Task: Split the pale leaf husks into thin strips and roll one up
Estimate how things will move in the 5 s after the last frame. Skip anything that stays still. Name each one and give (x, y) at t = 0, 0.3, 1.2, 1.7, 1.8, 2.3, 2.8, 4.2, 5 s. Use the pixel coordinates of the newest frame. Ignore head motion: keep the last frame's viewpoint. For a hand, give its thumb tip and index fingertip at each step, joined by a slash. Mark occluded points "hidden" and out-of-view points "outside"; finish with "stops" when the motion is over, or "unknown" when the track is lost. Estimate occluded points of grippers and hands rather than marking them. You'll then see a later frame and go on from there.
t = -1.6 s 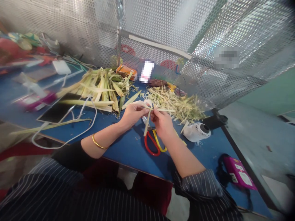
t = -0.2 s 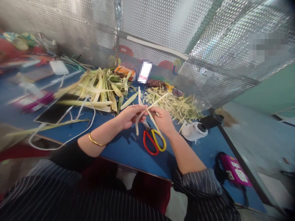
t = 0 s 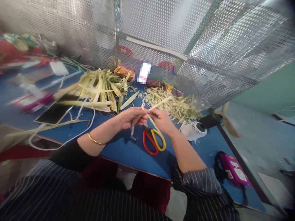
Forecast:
pale husk strips woven together: (145, 112) (146, 113) (146, 114) (146, 115) (144, 113) (138, 107) (144, 112) (140, 105) (145, 108)
left hand: (149, 111)/(148, 113) (149, 111)/(148, 113) (153, 118)/(149, 123) (150, 117)/(148, 121) (146, 111)/(146, 113) (138, 102)/(142, 103) (146, 107)/(149, 111) (143, 104)/(140, 106) (148, 111)/(147, 112)
right hand: (148, 114)/(145, 117) (149, 114)/(147, 118) (156, 105)/(157, 109) (157, 107)/(156, 109) (150, 113)/(149, 113) (143, 118)/(141, 114) (147, 115)/(147, 115) (146, 114)/(141, 108) (151, 111)/(151, 110)

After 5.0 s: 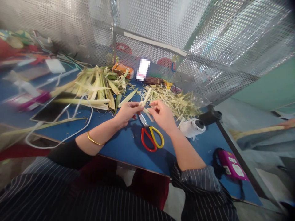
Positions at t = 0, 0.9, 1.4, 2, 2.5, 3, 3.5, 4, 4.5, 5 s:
pale husk strips woven together: (143, 106) (144, 107) (145, 109) (145, 111) (146, 111) (146, 111) (145, 112) (147, 119) (150, 123) (146, 112)
left hand: (146, 109)/(145, 110) (144, 108)/(140, 107) (144, 111)/(141, 109) (145, 113)/(142, 110) (144, 113)/(141, 110) (144, 113)/(141, 111) (146, 116)/(145, 113) (146, 123)/(149, 124) (149, 127)/(150, 130) (148, 113)/(146, 115)
right hand: (149, 109)/(149, 108) (149, 111)/(149, 116) (149, 116)/(150, 119) (149, 115)/(151, 119) (151, 116)/(153, 119) (147, 114)/(149, 117) (147, 111)/(149, 115) (147, 112)/(147, 117) (153, 106)/(154, 110) (159, 101)/(163, 101)

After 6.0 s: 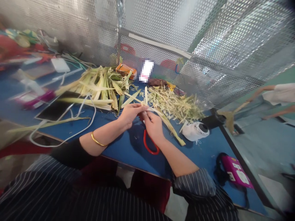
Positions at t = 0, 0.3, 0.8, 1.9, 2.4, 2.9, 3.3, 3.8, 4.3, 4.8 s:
pale husk strips woven together: (145, 106) (144, 105) (145, 105) (148, 115) (146, 119) (150, 122) (149, 115) (149, 115) (147, 106) (147, 107)
left hand: (150, 108)/(148, 111) (148, 106)/(146, 106) (146, 105)/(146, 105) (154, 115)/(149, 119) (151, 125)/(149, 127) (151, 126)/(148, 128) (153, 114)/(152, 119) (152, 112)/(152, 117) (150, 109)/(150, 106) (149, 109)/(149, 106)
right hand: (143, 112)/(141, 120) (140, 116)/(138, 124) (151, 109)/(154, 106) (152, 108)/(150, 112) (147, 113)/(148, 113) (149, 111)/(155, 117) (163, 103)/(163, 104) (160, 105)/(158, 108) (146, 113)/(146, 117) (147, 115)/(146, 119)

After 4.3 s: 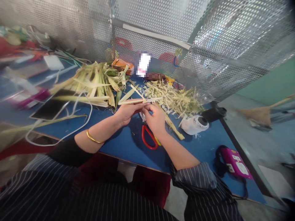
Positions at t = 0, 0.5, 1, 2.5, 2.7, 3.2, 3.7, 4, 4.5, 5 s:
pale husk strips woven together: (143, 101) (143, 102) (141, 103) (146, 111) (146, 112) (147, 113) (144, 101) (144, 102) stops
left hand: (146, 104)/(147, 101) (145, 104)/(145, 101) (145, 105)/(146, 104) (151, 112)/(148, 116) (151, 116)/(147, 123) (151, 119)/(149, 123) (147, 104)/(148, 100) (147, 105)/(147, 102) (147, 104)/(145, 100) (146, 102)/(144, 103)
right hand: (142, 109)/(143, 112) (144, 110)/(143, 115) (145, 106)/(146, 111) (152, 101)/(155, 107) (147, 106)/(147, 109) (147, 106)/(147, 108) (141, 109)/(142, 112) (143, 109)/(142, 114) (143, 110)/(142, 116) (146, 106)/(146, 109)

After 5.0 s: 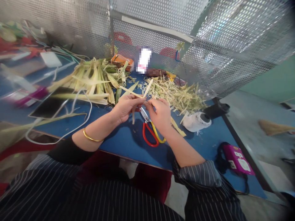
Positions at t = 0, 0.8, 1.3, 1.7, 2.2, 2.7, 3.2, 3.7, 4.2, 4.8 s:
pale husk strips woven together: (143, 99) (147, 104) (147, 109) (147, 109) (148, 113) (144, 101) (143, 99) (139, 94) (151, 96) (149, 101)
left hand: (147, 99)/(145, 100) (152, 104)/(147, 110) (152, 111)/(148, 115) (151, 106)/(150, 112) (152, 117)/(150, 120) (148, 100)/(147, 102) (147, 99)/(145, 98) (142, 95)/(142, 94) (145, 93)/(148, 95) (150, 104)/(150, 105)
right hand: (147, 103)/(147, 106) (151, 99)/(150, 103) (150, 101)/(151, 108) (161, 94)/(159, 93) (149, 101)/(150, 105) (146, 104)/(149, 109) (140, 106)/(142, 111) (146, 103)/(147, 109) (158, 98)/(154, 100) (153, 101)/(150, 103)

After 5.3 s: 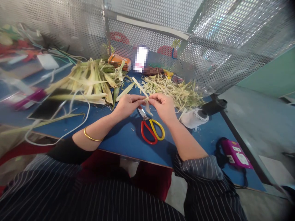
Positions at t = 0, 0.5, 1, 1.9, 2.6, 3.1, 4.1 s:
pale husk strips woven together: (147, 99) (146, 101) (144, 102) (148, 113) (141, 102) (143, 99) (141, 98)
left hand: (145, 101)/(148, 100) (145, 104)/(148, 103) (146, 100)/(145, 106) (152, 114)/(148, 119) (145, 100)/(143, 104) (144, 98)/(145, 100) (143, 97)/(142, 100)
right hand: (149, 100)/(148, 101) (149, 100)/(148, 101) (148, 100)/(148, 102) (147, 100)/(151, 105) (144, 106)/(149, 110) (151, 99)/(151, 102) (146, 100)/(148, 102)

